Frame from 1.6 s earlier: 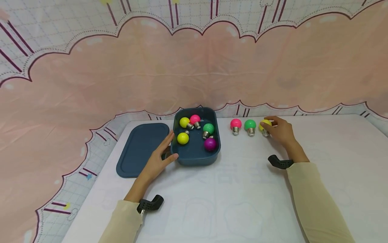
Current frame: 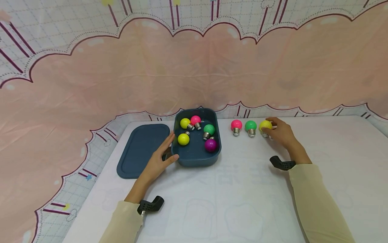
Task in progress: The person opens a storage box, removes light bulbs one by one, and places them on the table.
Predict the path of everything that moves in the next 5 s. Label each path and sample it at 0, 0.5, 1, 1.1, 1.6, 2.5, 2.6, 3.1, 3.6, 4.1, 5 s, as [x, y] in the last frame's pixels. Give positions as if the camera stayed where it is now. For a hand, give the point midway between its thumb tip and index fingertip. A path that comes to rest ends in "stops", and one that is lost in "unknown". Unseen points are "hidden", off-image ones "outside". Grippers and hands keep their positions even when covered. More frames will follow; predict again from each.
green light bulb: [209, 131] [209, 131] [209, 131] [209, 131] [209, 131] [209, 131] [209, 131] [207, 130] [203, 130] [198, 132] [193, 135]
right hand: [260, 124] [260, 124] [263, 119] [265, 117] [249, 113] [208, 119] [203, 121] [197, 126] [194, 127] [193, 128] [188, 135]

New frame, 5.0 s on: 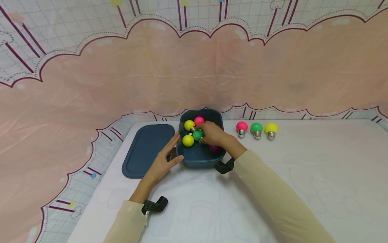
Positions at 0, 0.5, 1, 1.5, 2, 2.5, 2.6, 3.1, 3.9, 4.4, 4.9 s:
green light bulb: [198, 136] [198, 136] [200, 132] [212, 126] [230, 121] [249, 118] [252, 117] [274, 114] [290, 124] [288, 128] [288, 129]
right hand: [193, 136] [191, 137] [193, 133] [205, 126] [223, 122] [243, 118] [246, 117] [266, 112] [282, 121] [281, 126] [282, 128]

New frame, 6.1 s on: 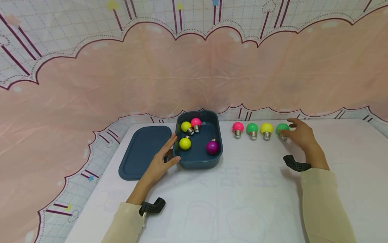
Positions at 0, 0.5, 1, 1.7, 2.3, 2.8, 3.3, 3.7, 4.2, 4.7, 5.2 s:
purple light bulb: [212, 147] [212, 147] [212, 147] [212, 147] [212, 147] [212, 147] [210, 151] [203, 153] [193, 150] [194, 151] [194, 146]
right hand: [279, 125] [279, 116] [265, 112] [234, 118] [204, 130] [199, 135] [199, 138] [196, 140] [190, 149] [188, 152] [189, 146]

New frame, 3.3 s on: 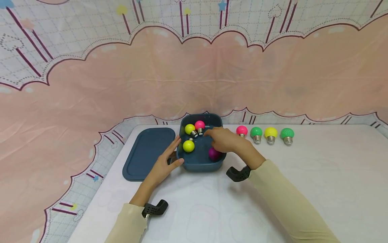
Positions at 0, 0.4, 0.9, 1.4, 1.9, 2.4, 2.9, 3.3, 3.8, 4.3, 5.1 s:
purple light bulb: [214, 153] [207, 155] [197, 152] [198, 153] [198, 148] [209, 141] [222, 136] [233, 138] [240, 146] [242, 151] [242, 151]
right hand: [203, 140] [200, 142] [194, 151] [192, 154] [193, 148] [203, 140] [216, 135] [228, 137] [236, 145] [238, 149] [239, 149]

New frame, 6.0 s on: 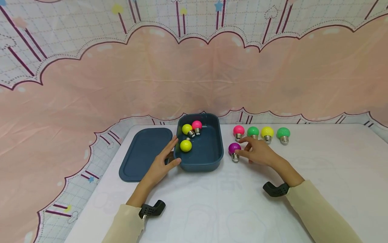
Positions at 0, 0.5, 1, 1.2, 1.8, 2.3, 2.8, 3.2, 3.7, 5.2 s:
yellow light bulb: [186, 145] [186, 145] [186, 145] [186, 145] [186, 145] [186, 145] [186, 145] [186, 145] [186, 147] [195, 142]
right hand: [233, 148] [233, 146] [232, 141] [227, 136] [199, 138] [188, 144] [180, 148] [181, 148] [183, 148] [192, 143]

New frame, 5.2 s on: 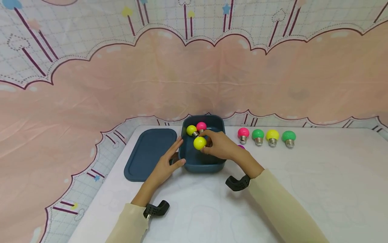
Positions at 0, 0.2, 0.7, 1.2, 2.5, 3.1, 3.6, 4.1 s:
yellow light bulb: [200, 143] [207, 140] [229, 137] [251, 138] [260, 156] stops
right hand: [197, 144] [203, 141] [226, 137] [248, 138] [255, 154] stops

